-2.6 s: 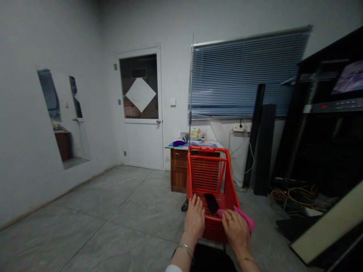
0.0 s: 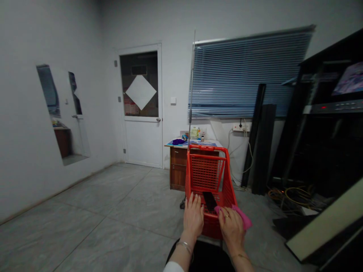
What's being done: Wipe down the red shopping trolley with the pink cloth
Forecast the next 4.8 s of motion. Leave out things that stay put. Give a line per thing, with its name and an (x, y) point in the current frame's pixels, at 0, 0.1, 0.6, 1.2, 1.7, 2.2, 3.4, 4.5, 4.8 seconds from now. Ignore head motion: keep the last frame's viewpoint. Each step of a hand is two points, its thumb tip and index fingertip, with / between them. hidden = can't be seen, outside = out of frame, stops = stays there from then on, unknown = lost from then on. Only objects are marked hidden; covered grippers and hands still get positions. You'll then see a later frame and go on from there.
pink cloth: (241, 218) (236, 218) (241, 216) (238, 216) (228, 217) (229, 217) (240, 217) (236, 213) (224, 213)
left hand: (202, 207)/(202, 197) (201, 207)/(202, 197) (199, 206)/(200, 197) (200, 206)/(199, 197) (198, 206)/(198, 197) (200, 206)/(200, 197) (198, 206)/(199, 197) (195, 203)/(197, 196) (185, 198)/(187, 192)
right hand: (221, 212)/(221, 209) (215, 211)/(215, 208) (223, 215)/(223, 209) (219, 214)/(218, 209) (207, 211)/(207, 206) (208, 210)/(208, 207) (219, 212)/(218, 208) (220, 214)/(217, 208) (207, 210)/(205, 207)

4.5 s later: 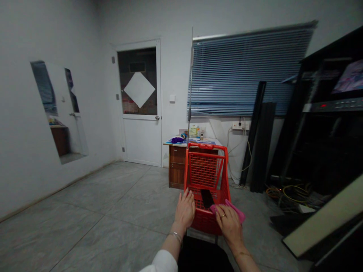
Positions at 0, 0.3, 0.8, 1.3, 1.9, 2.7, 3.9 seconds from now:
red shopping trolley: (206, 187) (204, 187) (202, 187) (205, 188) (216, 192) (236, 203) (237, 205)
pink cloth: (235, 212) (222, 212) (200, 205) (199, 205) (209, 199) (216, 204) (242, 208)
left hand: (193, 202)/(196, 195) (183, 196)/(186, 190) (168, 191)/(171, 187) (188, 207)/(189, 200) (178, 198)/(180, 193) (186, 199)/(187, 193) (192, 204)/(191, 192)
right hand: (218, 213)/(216, 206) (205, 208)/(204, 206) (198, 202)/(196, 204) (199, 201)/(198, 202) (194, 196)/(194, 197) (192, 201)/(191, 200) (216, 202)/(216, 200)

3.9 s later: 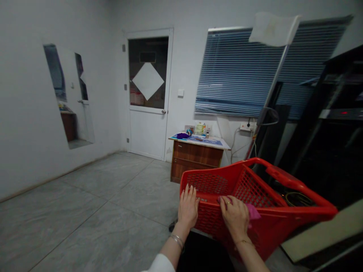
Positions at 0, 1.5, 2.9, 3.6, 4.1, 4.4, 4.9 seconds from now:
red shopping trolley: (244, 206) (234, 197) stops
pink cloth: (249, 209) (255, 199) (237, 200) (226, 200) (258, 201) (222, 200) (265, 200)
right hand: (222, 201)/(222, 198) (230, 192)/(230, 192) (215, 193)/(214, 192) (204, 194)/(204, 191) (233, 192)/(234, 190) (202, 194)/(200, 191) (241, 193)/(242, 191)

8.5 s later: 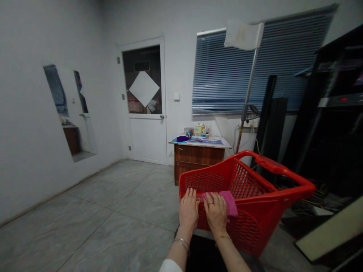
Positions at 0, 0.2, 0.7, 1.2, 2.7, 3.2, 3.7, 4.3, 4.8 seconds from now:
pink cloth: (229, 202) (241, 200) (240, 201) (265, 198) (249, 199) (230, 202) (268, 198) (243, 199) (228, 201)
right hand: (206, 200)/(206, 194) (220, 199)/(219, 193) (217, 198)/(218, 192) (240, 195)/(240, 190) (228, 198)/(227, 192) (211, 200)/(210, 194) (244, 195)/(244, 190) (223, 198)/(222, 191) (209, 200)/(208, 193)

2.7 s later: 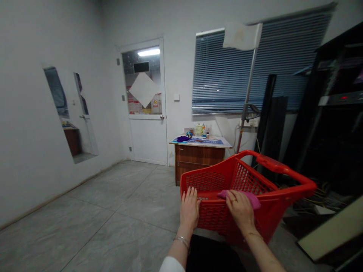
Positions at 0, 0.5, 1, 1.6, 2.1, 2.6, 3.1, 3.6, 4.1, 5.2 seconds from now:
pink cloth: (250, 199) (231, 201) (269, 197) (244, 199) (229, 201) (269, 196) (237, 198) (245, 199) (265, 196) (250, 198)
right hand: (229, 198)/(228, 192) (212, 200)/(211, 194) (245, 194)/(245, 189) (224, 198)/(223, 191) (210, 199)/(209, 193) (246, 194)/(245, 188) (218, 199)/(216, 192) (224, 196)/(222, 191) (241, 194)/(240, 188) (227, 195)/(225, 189)

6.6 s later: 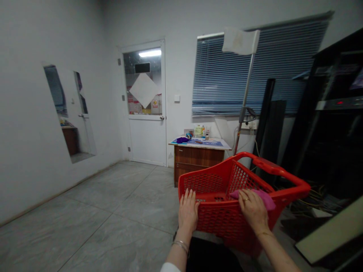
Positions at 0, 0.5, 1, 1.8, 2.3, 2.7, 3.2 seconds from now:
pink cloth: (264, 198) (227, 204) (262, 200) (264, 196) (225, 199) (255, 197) (232, 199)
right hand: (240, 197)/(238, 192) (207, 202)/(206, 197) (239, 196)/(238, 191) (241, 195)/(240, 189) (208, 199)/(205, 193) (232, 193)/(232, 190) (213, 197)/(211, 193)

